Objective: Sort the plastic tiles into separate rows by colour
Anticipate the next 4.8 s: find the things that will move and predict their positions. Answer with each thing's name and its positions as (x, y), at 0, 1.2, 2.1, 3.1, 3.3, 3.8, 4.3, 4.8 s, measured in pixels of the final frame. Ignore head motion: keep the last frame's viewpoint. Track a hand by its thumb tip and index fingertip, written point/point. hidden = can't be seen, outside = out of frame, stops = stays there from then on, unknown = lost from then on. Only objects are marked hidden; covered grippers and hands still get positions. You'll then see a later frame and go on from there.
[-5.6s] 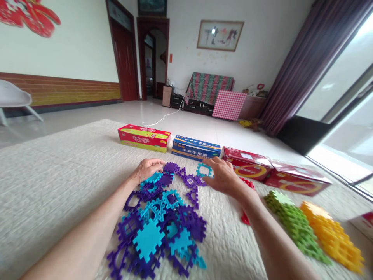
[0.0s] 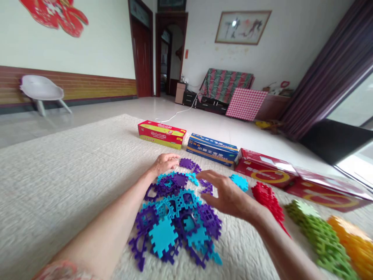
cyan square frame tile: (188, 199) (222, 207) (238, 185) stops
cyan window grid tile: hidden hidden hidden hidden hidden (198, 200) (230, 213) (234, 219)
right hand: (209, 194)/(198, 178) (237, 219)/(218, 193) (241, 194)/(233, 174) (225, 193)/(217, 185) (206, 197)/(201, 197) (201, 201)/(198, 195) (234, 204)/(230, 201) (247, 229)/(227, 209)

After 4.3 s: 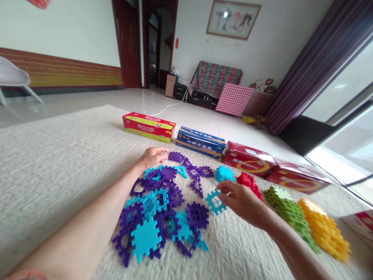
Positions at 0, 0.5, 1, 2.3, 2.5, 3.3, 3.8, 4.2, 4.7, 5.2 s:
cyan window grid tile: (216, 201) (219, 207) (226, 184) (231, 186) (231, 186) (231, 186) hidden hidden hidden hidden
cyan tile with rounded opening: hidden hidden hidden hidden (167, 172) (173, 173) (210, 193) (205, 188) (210, 188) (224, 188)
right hand: (220, 193)/(217, 191) (231, 215)/(213, 198) (230, 192)/(225, 175) (210, 198)/(204, 196) (212, 198)/(205, 196) (211, 200)/(206, 196) (210, 200)/(215, 178) (212, 199)/(209, 189) (212, 195)/(214, 182) (221, 197)/(221, 179)

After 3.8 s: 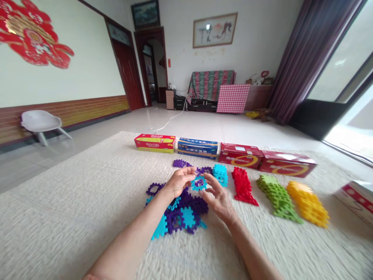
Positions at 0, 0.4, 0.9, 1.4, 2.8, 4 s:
cyan tile with rounded opening: (199, 184) (196, 182) (201, 181) (212, 181) (220, 179) hidden
cyan patterned square tile: hidden hidden hidden (189, 172) (189, 176) (215, 187)
left hand: (197, 177)/(196, 170) (193, 178)/(194, 171) (199, 180)/(198, 182) (188, 170)/(189, 172) (186, 174)/(189, 170) (160, 176)/(161, 173)
right hand: (201, 190)/(204, 174) (204, 189)/(200, 182) (205, 187)/(206, 177) (214, 188)/(212, 175) (201, 190)/(199, 181) (213, 190)/(211, 178)

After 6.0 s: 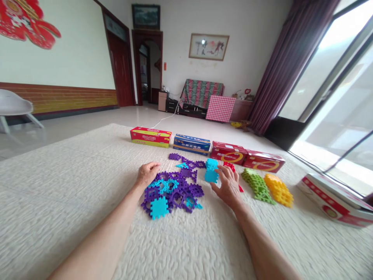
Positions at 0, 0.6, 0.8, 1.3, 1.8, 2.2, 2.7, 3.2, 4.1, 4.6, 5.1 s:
solid cyan square tile: (159, 207) (159, 207) (159, 207) (159, 207) (159, 207) (161, 214) (161, 218) (209, 179) (209, 179) (209, 179) hidden
cyan tile with rounded opening: (171, 186) (171, 186) (171, 186) (171, 186) (171, 186) (171, 186) (171, 186) (171, 186) (171, 186) (169, 180) (214, 176)
right hand: (213, 182)/(214, 171) (201, 181)/(198, 178) (198, 188)/(193, 185) (193, 198)/(188, 188) (165, 214)/(158, 201) (166, 223)/(157, 209) (164, 225)/(156, 212) (210, 185)/(210, 174) (184, 187)/(178, 183) (176, 179)/(169, 178) (218, 176)/(214, 172)

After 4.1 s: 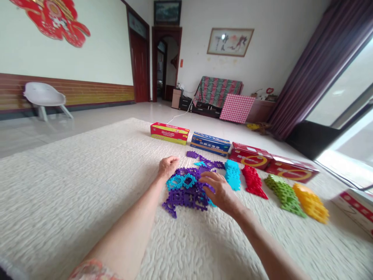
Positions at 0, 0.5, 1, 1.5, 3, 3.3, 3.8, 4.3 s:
cyan tile with rounded opening: (188, 181) (190, 177) (236, 179) (233, 183) stops
pair of cyan cut-out tiles: (175, 183) (175, 183) (175, 183) (175, 183) (172, 181) (173, 180) (215, 187) (221, 203)
left hand: (177, 162)/(179, 160) (178, 162)/(180, 161) (178, 163)/(180, 161) (178, 162)/(179, 161) (171, 158)/(174, 156) (171, 158)/(174, 156) (173, 160)/(175, 157) (174, 160)/(176, 157)
right hand: (206, 186)/(199, 181) (198, 178)/(191, 175) (242, 180)/(236, 175) (239, 182)/(235, 173) (182, 186)/(173, 183) (180, 184)/(174, 182) (224, 186)/(221, 186) (228, 194)/(227, 198)

